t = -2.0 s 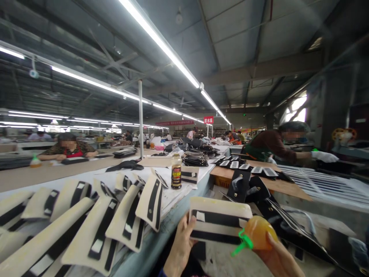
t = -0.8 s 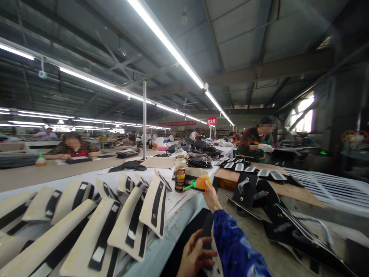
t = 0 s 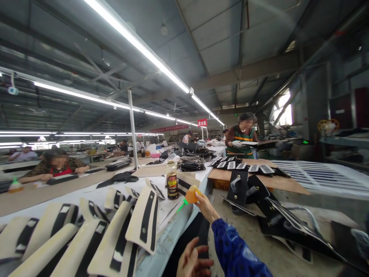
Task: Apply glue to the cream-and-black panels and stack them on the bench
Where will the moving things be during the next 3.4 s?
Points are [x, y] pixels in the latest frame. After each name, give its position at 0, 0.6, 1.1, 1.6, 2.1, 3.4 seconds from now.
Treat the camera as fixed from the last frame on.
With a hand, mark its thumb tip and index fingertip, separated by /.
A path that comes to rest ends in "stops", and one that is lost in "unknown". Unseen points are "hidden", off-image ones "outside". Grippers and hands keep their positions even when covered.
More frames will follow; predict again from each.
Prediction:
orange glue bottle with green nozzle: [191, 195] [217, 201] [240, 207] [275, 207] [333, 236] [310, 276]
right hand: [196, 192]/[193, 189] [220, 198]/[213, 197] [243, 204]/[235, 204] [276, 205]/[267, 204] [343, 234]/[311, 221] [317, 271]/[293, 257]

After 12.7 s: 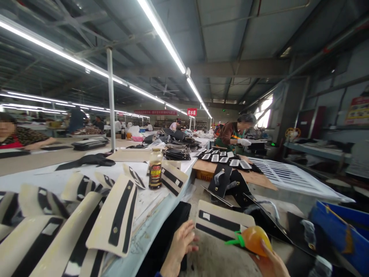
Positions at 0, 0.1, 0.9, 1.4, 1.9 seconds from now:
orange glue bottle with green nozzle: hidden [251, 229] [228, 197] [193, 230] [193, 233]
cream panel with black stripes: hidden [222, 217] [204, 190] stops

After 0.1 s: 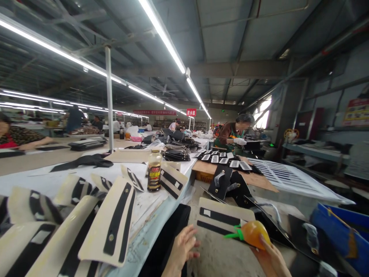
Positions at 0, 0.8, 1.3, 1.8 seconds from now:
orange glue bottle with green nozzle: [254, 234] [230, 200] [193, 235] [194, 238]
cream panel with black stripes: [224, 221] [204, 192] stops
right hand: [257, 235]/[251, 231] [232, 197]/[226, 197] [204, 228]/[184, 253] [223, 206]/[226, 201]

